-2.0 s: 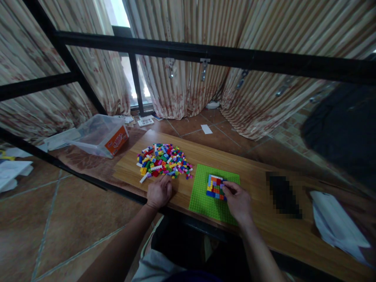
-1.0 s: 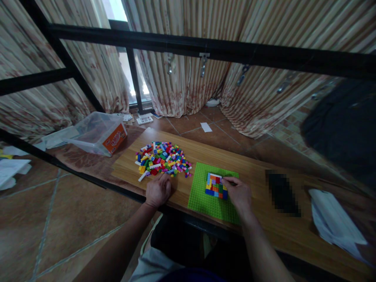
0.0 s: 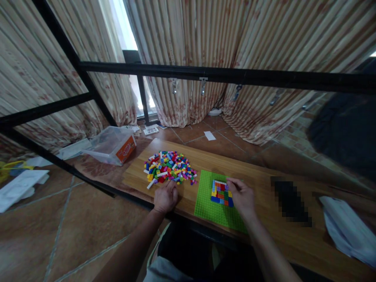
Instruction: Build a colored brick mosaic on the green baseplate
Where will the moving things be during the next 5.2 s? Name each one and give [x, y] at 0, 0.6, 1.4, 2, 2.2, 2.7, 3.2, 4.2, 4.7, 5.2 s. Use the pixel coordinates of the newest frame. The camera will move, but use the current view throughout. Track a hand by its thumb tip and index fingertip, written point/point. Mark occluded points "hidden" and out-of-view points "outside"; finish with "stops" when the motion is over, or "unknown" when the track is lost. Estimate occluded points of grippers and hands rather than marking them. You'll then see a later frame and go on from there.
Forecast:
small magenta brick: hidden hidden hidden [191, 173] [210, 172] [231, 184] [229, 185] stops
right hand: [228, 182]/[225, 181] [188, 176]/[185, 174] [183, 175]/[184, 174] [192, 173]/[190, 175] [211, 175]/[210, 172] [235, 184]/[230, 183] [232, 185]/[227, 184] [233, 186]/[228, 183] [235, 186]/[230, 182] [202, 185]/[197, 180]

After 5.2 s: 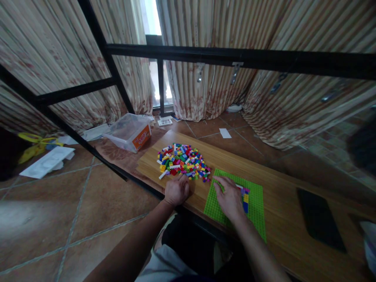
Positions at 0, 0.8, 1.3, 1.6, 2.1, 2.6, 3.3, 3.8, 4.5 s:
right hand: [216, 184]/[211, 178] [198, 170]/[196, 170] [204, 169]/[201, 166] [199, 178]/[196, 176] [194, 181]/[190, 176] [194, 181]/[190, 179] [202, 177]/[198, 175] [190, 168]/[190, 168] [242, 196]/[239, 189]

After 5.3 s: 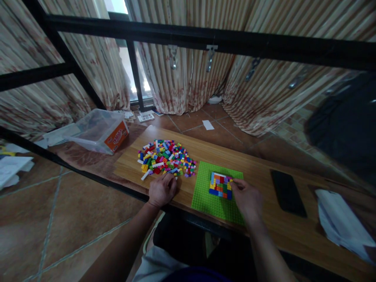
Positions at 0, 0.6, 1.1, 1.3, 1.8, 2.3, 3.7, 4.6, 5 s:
long white brick: [146, 175] [146, 175] [146, 175] [146, 175] [146, 175] [146, 175] hidden [231, 184] [229, 182]
left hand: [175, 180]/[174, 182] [175, 179]/[174, 181] [175, 179]/[174, 180] [175, 179]/[174, 181] [174, 180]/[173, 182] [171, 183]/[174, 183] [177, 190]/[174, 186] [174, 185]/[175, 186] [174, 184]/[175, 187]
right hand: [232, 182]/[232, 182] [231, 182]/[231, 183] [230, 181]/[230, 183] [230, 181]/[230, 183] [243, 179]/[237, 181] [196, 180]/[193, 178] [149, 165]/[146, 166] [232, 186]/[232, 185] [231, 184]/[230, 184]

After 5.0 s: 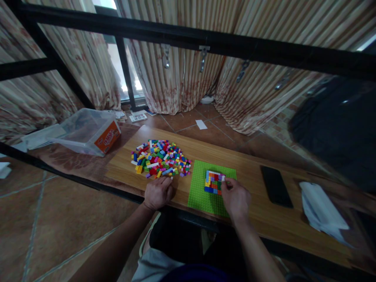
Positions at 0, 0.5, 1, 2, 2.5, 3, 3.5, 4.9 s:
right hand: [225, 181]/[224, 181] [225, 184]/[224, 181] [224, 184]/[222, 184] [237, 178]/[231, 175] [226, 177]/[222, 173] [215, 178]/[212, 173] [169, 175]/[165, 171] [184, 175]/[186, 175]

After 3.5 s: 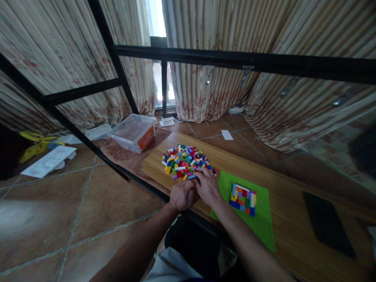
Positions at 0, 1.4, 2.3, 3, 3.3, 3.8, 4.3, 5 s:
lime green brick: hidden [212, 179] [283, 227] [264, 209] [256, 208] [241, 208] [243, 210] [270, 207]
right hand: [195, 180]/[192, 175] [212, 182]/[213, 182] [282, 227]/[278, 219] [270, 215]/[267, 213] [258, 209]/[255, 206] [241, 214]/[239, 208] [246, 217]/[242, 211] [275, 213]/[272, 207]

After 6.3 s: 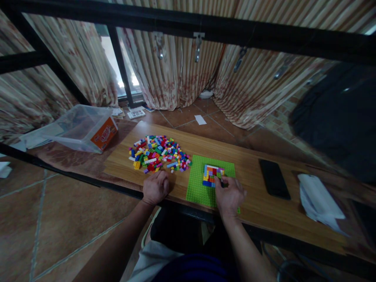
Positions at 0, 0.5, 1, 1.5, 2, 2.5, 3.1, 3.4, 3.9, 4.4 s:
right hand: [217, 177]/[221, 180] [227, 173]/[229, 174] [220, 171]/[225, 176] [220, 171]/[223, 175] [217, 178]/[214, 174] [223, 181]/[220, 179] [195, 184]/[192, 181] [184, 177]/[180, 174] [170, 162]/[167, 160] [159, 158]/[153, 158]

